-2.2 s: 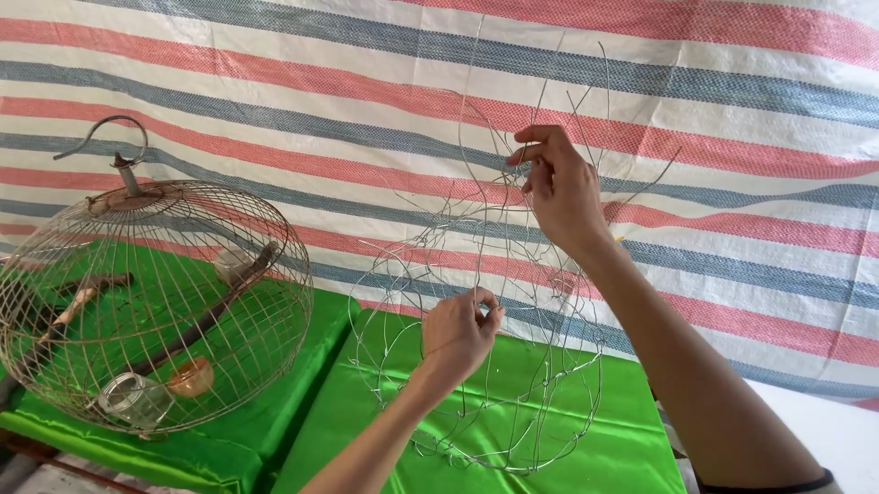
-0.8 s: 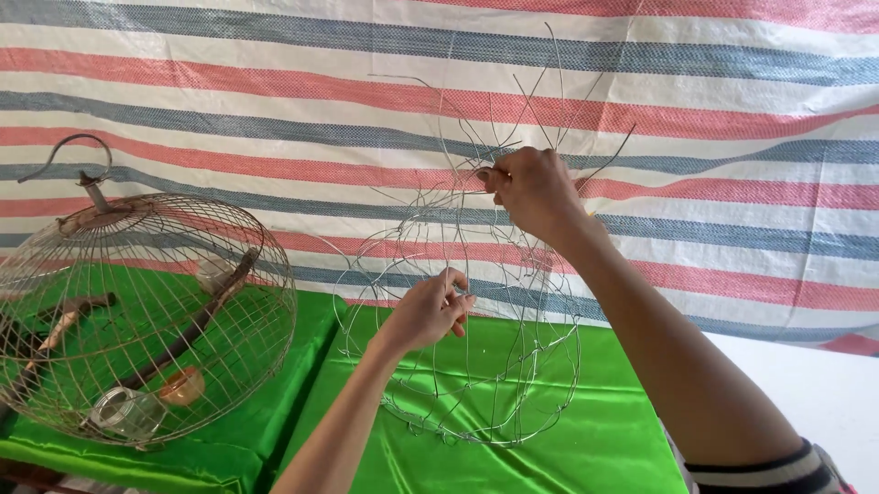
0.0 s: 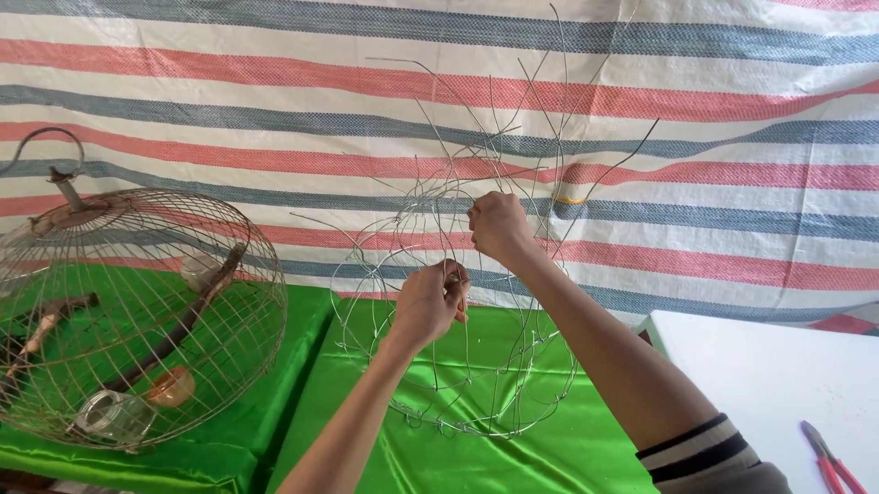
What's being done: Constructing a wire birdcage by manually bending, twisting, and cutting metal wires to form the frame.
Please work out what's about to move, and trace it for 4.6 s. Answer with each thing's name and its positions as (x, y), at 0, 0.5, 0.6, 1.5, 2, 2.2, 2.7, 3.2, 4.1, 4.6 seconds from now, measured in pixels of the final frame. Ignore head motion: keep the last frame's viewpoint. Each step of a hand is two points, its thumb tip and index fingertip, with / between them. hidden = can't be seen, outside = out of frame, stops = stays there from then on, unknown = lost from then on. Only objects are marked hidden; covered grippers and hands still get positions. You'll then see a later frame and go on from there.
right hand: (477, 217)/(472, 219) (472, 290)/(473, 291) (467, 275)/(474, 276) (492, 256)/(477, 238) (486, 323)/(484, 307) (487, 303)/(484, 288) (493, 318)/(481, 309) (486, 368)/(471, 357) (457, 357)/(441, 358) (464, 162)/(451, 193)

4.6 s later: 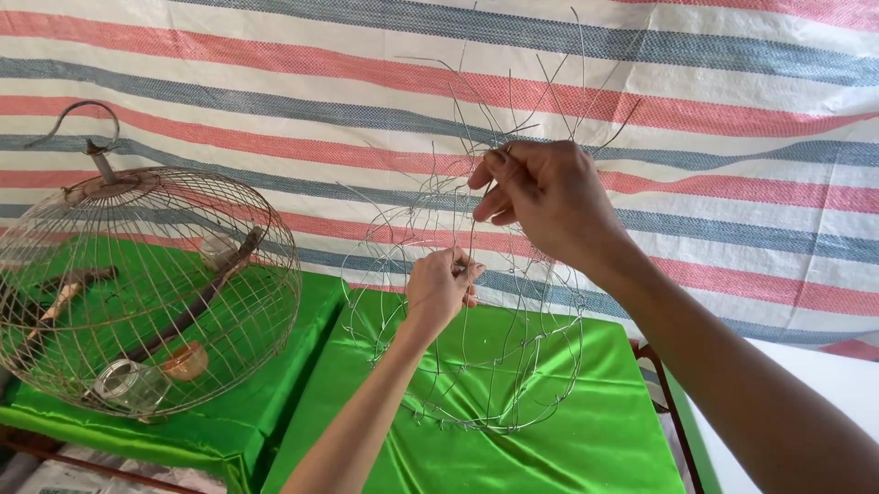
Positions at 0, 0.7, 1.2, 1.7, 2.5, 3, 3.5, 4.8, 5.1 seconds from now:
left hand: (479, 269)/(477, 278) (472, 282)/(479, 280) (473, 289)/(475, 283) (463, 281)/(442, 249) (471, 223)/(471, 249) (488, 206)/(484, 206) (444, 282)/(446, 253) (467, 265)/(467, 260) (464, 269)/(467, 268)
right hand: (492, 159)/(477, 189) (490, 158)/(479, 186) (510, 285)/(486, 257) (475, 287)/(467, 259) (475, 279)/(479, 282) (471, 265)/(471, 272) (467, 261)/(463, 269) (473, 250)/(471, 258) (475, 250)/(467, 270)

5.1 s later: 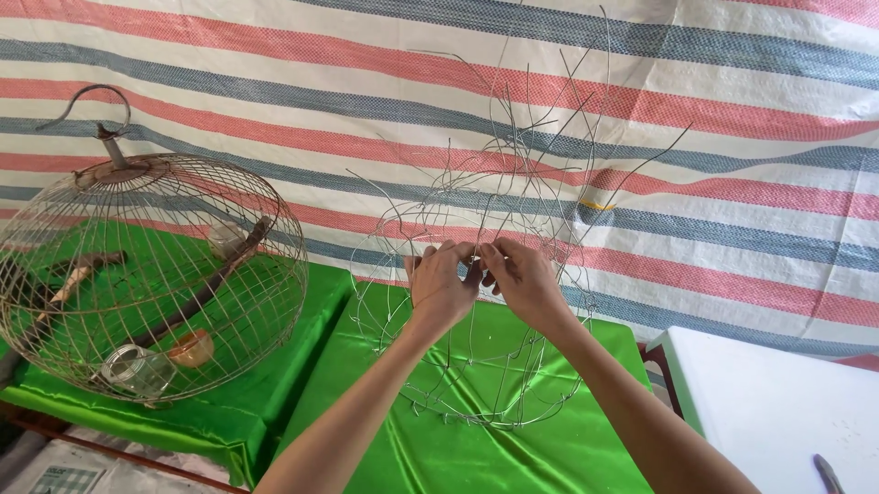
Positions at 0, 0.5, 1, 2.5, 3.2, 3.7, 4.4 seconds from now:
left hand: (476, 266)/(479, 265) (479, 265)/(488, 256) (478, 263)/(483, 261) (469, 271)/(475, 263) (468, 265)/(479, 250) (460, 256)/(460, 219) (495, 261)/(515, 248)
right hand: (489, 247)/(480, 267) (497, 268)/(483, 283) (495, 268)/(477, 282) (485, 205)/(484, 232) (481, 263)/(485, 250) (469, 280)/(480, 268) (490, 299)/(486, 275)

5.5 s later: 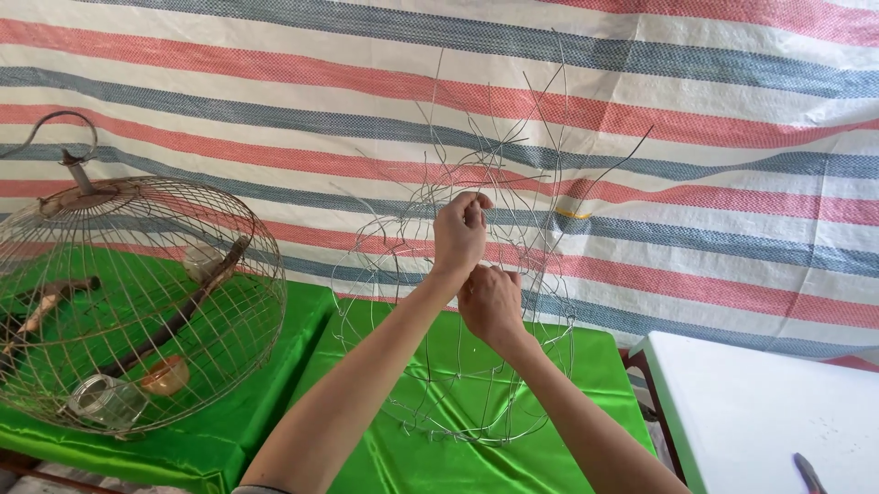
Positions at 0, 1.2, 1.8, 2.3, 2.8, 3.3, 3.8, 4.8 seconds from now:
left hand: (473, 204)/(493, 206) (481, 211)/(479, 191) (500, 241)/(473, 184) (427, 302)/(439, 263) (448, 282)/(452, 288) (444, 266)/(447, 277) (454, 274)/(448, 285) (465, 281)/(458, 279)
right hand: (469, 284)/(469, 300) (461, 276)/(465, 291) (472, 282)/(470, 282) (457, 261)/(454, 263) (472, 260)/(462, 259) (474, 255)/(463, 254) (468, 225)/(462, 223) (485, 171)/(476, 151)

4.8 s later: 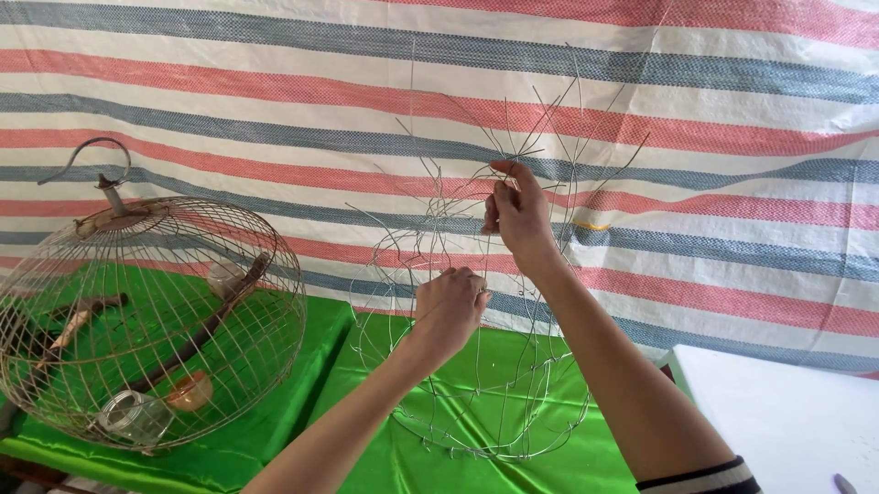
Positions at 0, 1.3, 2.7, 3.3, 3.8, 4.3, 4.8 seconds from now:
left hand: (483, 295)/(476, 294) (485, 286)/(482, 295) (423, 287)/(439, 275) (452, 326)/(464, 313) (349, 283)/(349, 270) (424, 256)/(390, 244) (425, 266)/(417, 264)
right hand: (502, 186)/(493, 166) (486, 173)/(470, 170) (503, 261)/(487, 258) (574, 321)/(565, 325) (593, 272)/(590, 256) (573, 273)/(587, 259) (552, 274)/(555, 255)

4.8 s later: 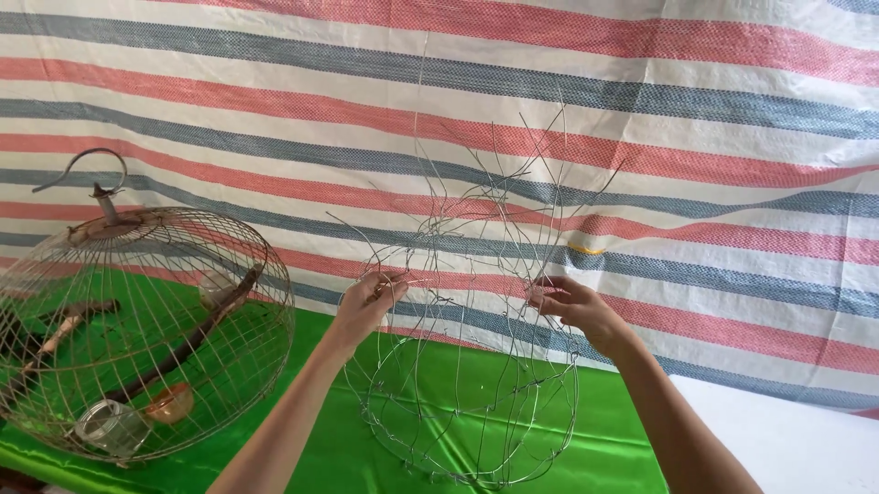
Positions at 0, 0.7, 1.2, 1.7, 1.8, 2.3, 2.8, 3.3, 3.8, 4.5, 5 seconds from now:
left hand: (406, 288)/(400, 285) (370, 313)/(378, 302) (365, 331)/(351, 301) (325, 291)/(334, 281) (333, 294)/(343, 281) (347, 297)/(362, 288) (353, 306)/(362, 294) (342, 294)/(359, 291) (349, 302)/(359, 295) (329, 312)/(358, 332) (363, 350)/(372, 354)
right hand: (533, 299)/(538, 280) (517, 298)/(536, 277) (516, 297)/(535, 281) (552, 285)/(556, 276) (585, 284)/(579, 289) (589, 325)/(569, 325) (589, 318)/(570, 324) (576, 314)/(574, 315) (572, 323)/(570, 324) (593, 298)/(561, 315) (582, 334)/(555, 350)

